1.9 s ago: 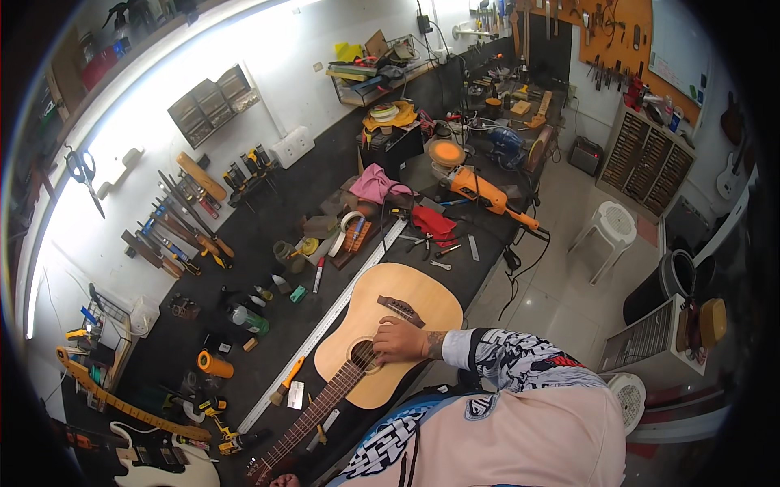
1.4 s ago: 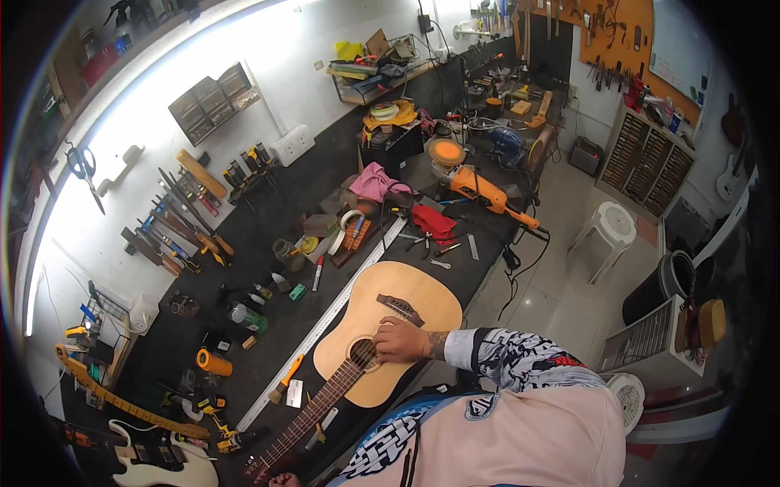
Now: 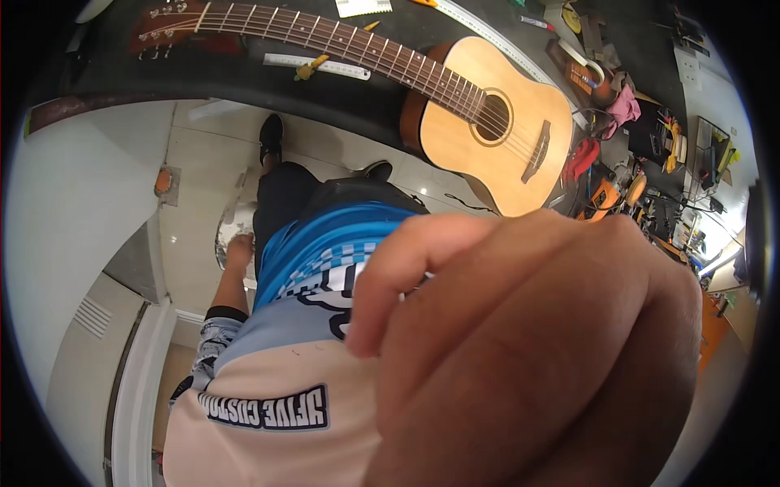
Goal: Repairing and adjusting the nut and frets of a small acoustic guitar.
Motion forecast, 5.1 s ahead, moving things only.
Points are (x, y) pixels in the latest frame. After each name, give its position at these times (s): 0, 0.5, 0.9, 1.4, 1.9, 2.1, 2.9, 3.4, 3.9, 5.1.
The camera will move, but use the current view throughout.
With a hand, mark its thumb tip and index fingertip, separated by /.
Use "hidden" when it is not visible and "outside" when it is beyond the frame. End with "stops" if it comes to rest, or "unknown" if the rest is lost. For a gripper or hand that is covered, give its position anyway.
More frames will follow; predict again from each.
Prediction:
worn white plastic stool: (236, 236) (249, 251) (258, 252) hidden hidden hidden hidden hidden hidden hidden
left hand: (250, 227)/(252, 234) (235, 214)/(221, 210) (244, 222)/(219, 219) (243, 217)/(242, 223) (216, 124)/(213, 116) (227, 79)/(215, 63) (268, 64)/(282, 44) (283, 66)/(311, 42) unknown
right hand: outside (343, 319)/(354, 271) (298, 204)/(282, 193) (362, 202)/(373, 175) (430, 131)/(440, 105) (424, 109)/(427, 84) (429, 110)/(438, 82) (426, 111)/(434, 82) (425, 111)/(435, 83) (421, 111)/(427, 83)

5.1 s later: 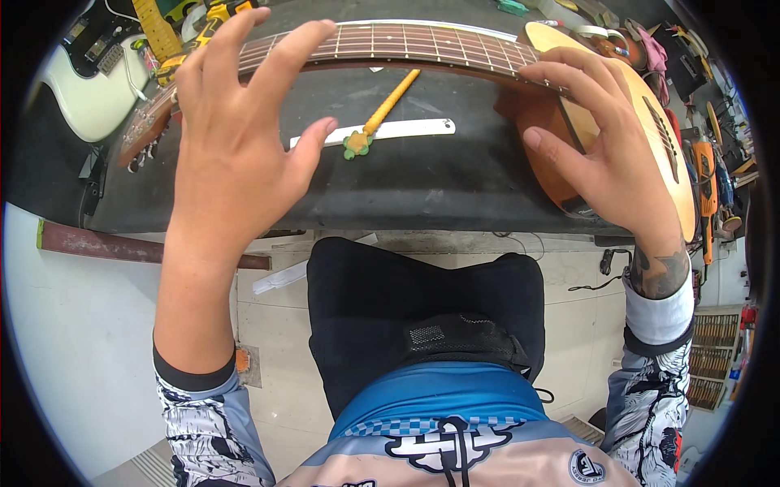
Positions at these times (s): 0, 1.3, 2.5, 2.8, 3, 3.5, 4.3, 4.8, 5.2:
left hand: (302, 116)/(327, 38) (239, 126)/(255, 23) (314, 133)/(248, 44) (328, 107)/(271, 38) (330, 104)/(273, 42) (343, 98)/(288, 42) (335, 95)/(294, 41) (336, 97)/(299, 44) (332, 95)/(303, 41)
right hand: (548, 132)/(535, 71) (552, 130)/(543, 71) (565, 132)/(564, 72) (569, 131)/(567, 76) (570, 134)/(566, 81) (577, 136)/(577, 80) (381, 94)/(353, 19) (287, 101)/(299, 18) (267, 2)/outside

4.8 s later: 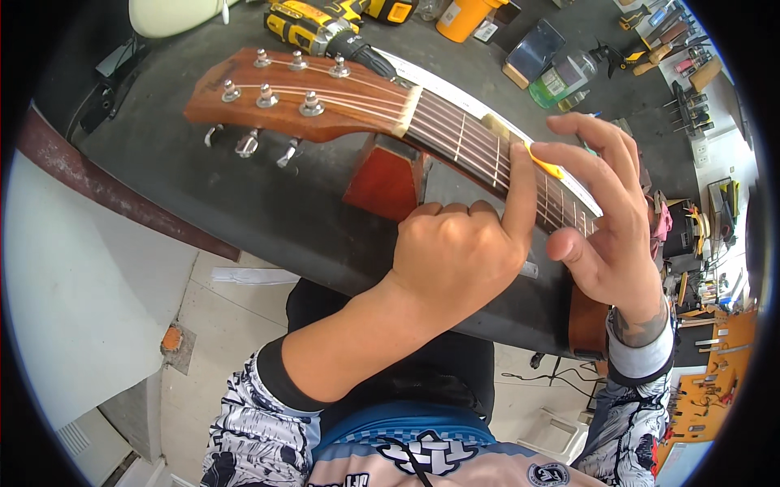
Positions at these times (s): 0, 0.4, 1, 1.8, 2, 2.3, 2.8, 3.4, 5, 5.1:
left hand: (499, 213)/(509, 145) (499, 211)/(517, 149) (491, 213)/(514, 145) (459, 200)/(513, 140) (461, 199)/(512, 139) (468, 203)/(514, 141) (494, 208)/(492, 166) (495, 217)/(488, 193) (347, 339)/(337, 324) (333, 347)/(320, 331)
right hand: (538, 254)/(549, 143) (601, 168)/(558, 107) (604, 194)/(590, 137) (605, 231)/(613, 189) (597, 229)/(607, 183) (581, 234)/(592, 164) (529, 277)/(508, 151) (518, 272)/(502, 146) (484, 371)/(495, 352) (483, 376)/(493, 358)

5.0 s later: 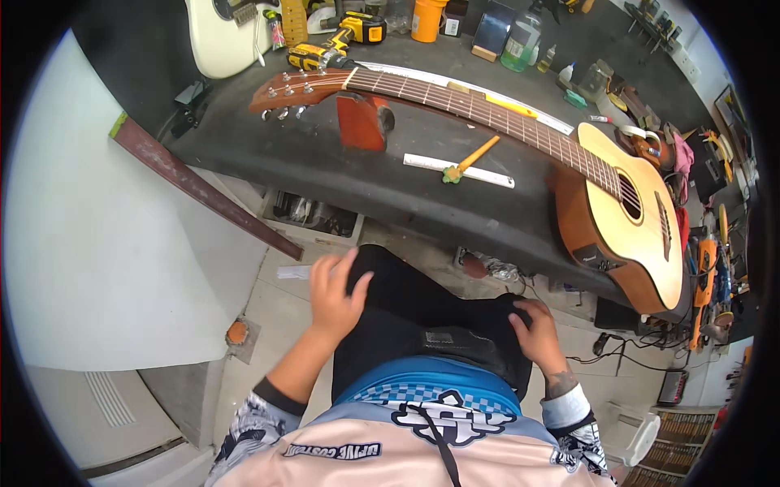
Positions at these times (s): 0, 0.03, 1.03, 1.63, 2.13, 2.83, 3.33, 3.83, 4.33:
left hand: (365, 271)/(350, 247) (357, 286)/(343, 265) (327, 365)/(328, 361) (336, 368)/(332, 361) (333, 377)/(329, 376) (305, 290)/(299, 283) (359, 226)/(358, 202) (608, 135)/(622, 106) (648, 391)/(652, 378)

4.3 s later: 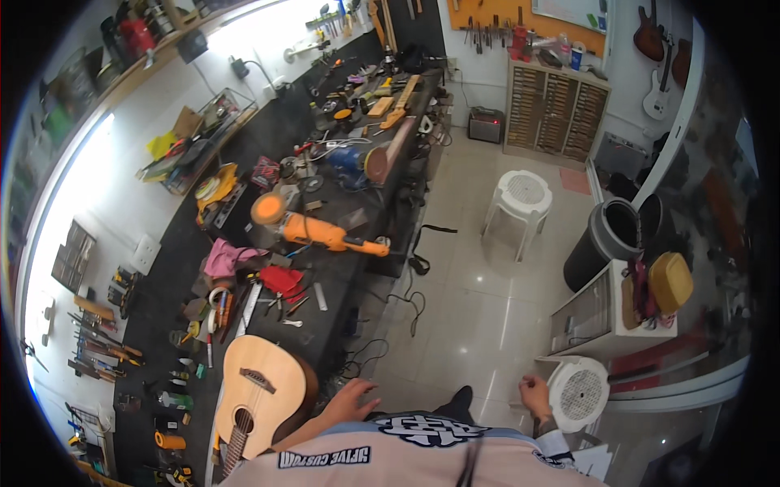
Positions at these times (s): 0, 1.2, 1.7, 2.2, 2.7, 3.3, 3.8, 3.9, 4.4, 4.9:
bunch of nut files with red, blue and yellow handles: (335, 27) (335, 27) (329, 29) (332, 26) (378, 55) (375, 163) (314, 375) (273, 389) (220, 349) (213, 379)
left hand: (374, 397)/(370, 382) (366, 214)/(361, 220) (414, 157)/(412, 165) (499, 168)/(501, 176) (549, 178)/(552, 183) (541, 276)/(544, 286) (533, 374)/(540, 375) (521, 411)/(527, 411) outside outside
right hand: (519, 381)/(524, 375) (392, 61)/(393, 60) (327, 39)/(331, 33) (327, 33)/(328, 33) (380, 67)/(380, 68) (386, 190)/(383, 186) (341, 364)/(336, 357) (308, 373)/(305, 366) (263, 346)/(264, 341) (251, 375)/(253, 370)

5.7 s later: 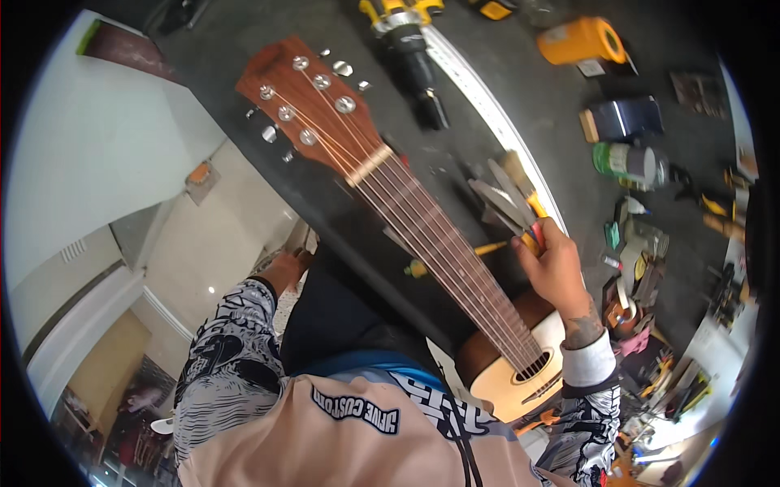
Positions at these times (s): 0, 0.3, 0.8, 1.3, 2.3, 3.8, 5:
bunch of nut files with red, blue and yellow handles: (514, 212) (485, 176) (494, 206) (494, 206) (494, 206) (494, 206) hidden
left hand: (293, 282)/(308, 258) (315, 247)/(317, 230) (283, 172)/(285, 156) (235, 191)/(231, 187) (303, 194)/(284, 179) (310, 96)/(302, 81) (326, 129)/(324, 121)
right hand: (519, 240)/(536, 231) (504, 217)/(513, 189) (554, 295)/(568, 282) (413, 294)/(422, 291) (554, 262)/(558, 250) (559, 377)/(566, 376) (354, 140)/(384, 112)

